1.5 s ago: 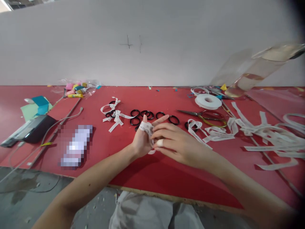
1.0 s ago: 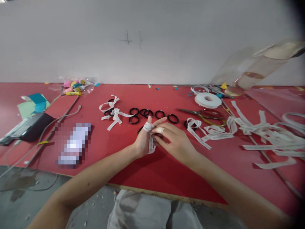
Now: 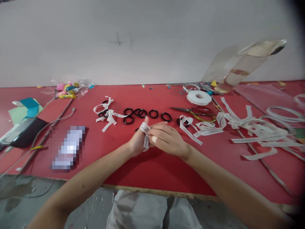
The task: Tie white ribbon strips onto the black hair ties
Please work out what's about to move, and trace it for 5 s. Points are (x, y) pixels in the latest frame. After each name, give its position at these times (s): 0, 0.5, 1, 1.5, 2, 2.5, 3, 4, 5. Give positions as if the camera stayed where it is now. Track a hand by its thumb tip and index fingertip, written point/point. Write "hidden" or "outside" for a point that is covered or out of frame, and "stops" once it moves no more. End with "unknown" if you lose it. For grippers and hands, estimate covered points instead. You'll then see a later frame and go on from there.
black hair tie: (138, 130) (138, 128) (139, 127) (141, 127) (139, 127) stops
left hand: (149, 116)/(166, 129) (149, 113)/(148, 134) stops
right hand: (152, 138)/(150, 142) (150, 135)/(147, 135) (150, 132)/(147, 133) (150, 132)/(147, 133) (152, 131)/(147, 132) (152, 129)/(153, 130) (151, 128)/(151, 127) (151, 129)/(150, 127) (150, 133)/(153, 140)

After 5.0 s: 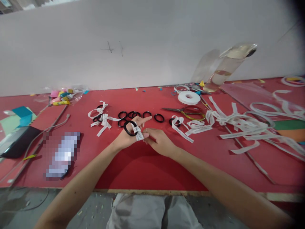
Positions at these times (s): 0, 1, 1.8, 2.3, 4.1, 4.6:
white ribbon strip: (138, 133) (139, 135) (139, 132) (138, 130) (137, 127) (141, 132)
black hair tie: (131, 128) (143, 126) (143, 127) (142, 131) hidden (148, 131)
left hand: (150, 134)/(153, 117) (147, 137)/(142, 134) (144, 127)/(150, 119) (140, 120)/(146, 116) (142, 119)/(136, 106) (147, 126)/(148, 111)
right hand: (143, 135)/(147, 142) (150, 135)/(143, 127) (145, 135)/(141, 131) (142, 138)/(140, 133) (141, 132)/(142, 133) (142, 135)/(141, 127)

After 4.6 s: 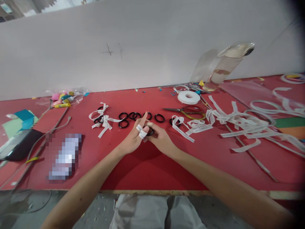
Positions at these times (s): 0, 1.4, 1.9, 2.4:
white ribbon strip: (142, 132) (138, 133) (144, 138) (145, 141)
left hand: (148, 126)/(148, 112) (146, 128)/(141, 106) (150, 138)/(149, 112) (152, 138)/(155, 119)
right hand: (143, 136)/(142, 128) (141, 143)/(146, 153) (146, 129)/(146, 132) (143, 133)/(143, 133)

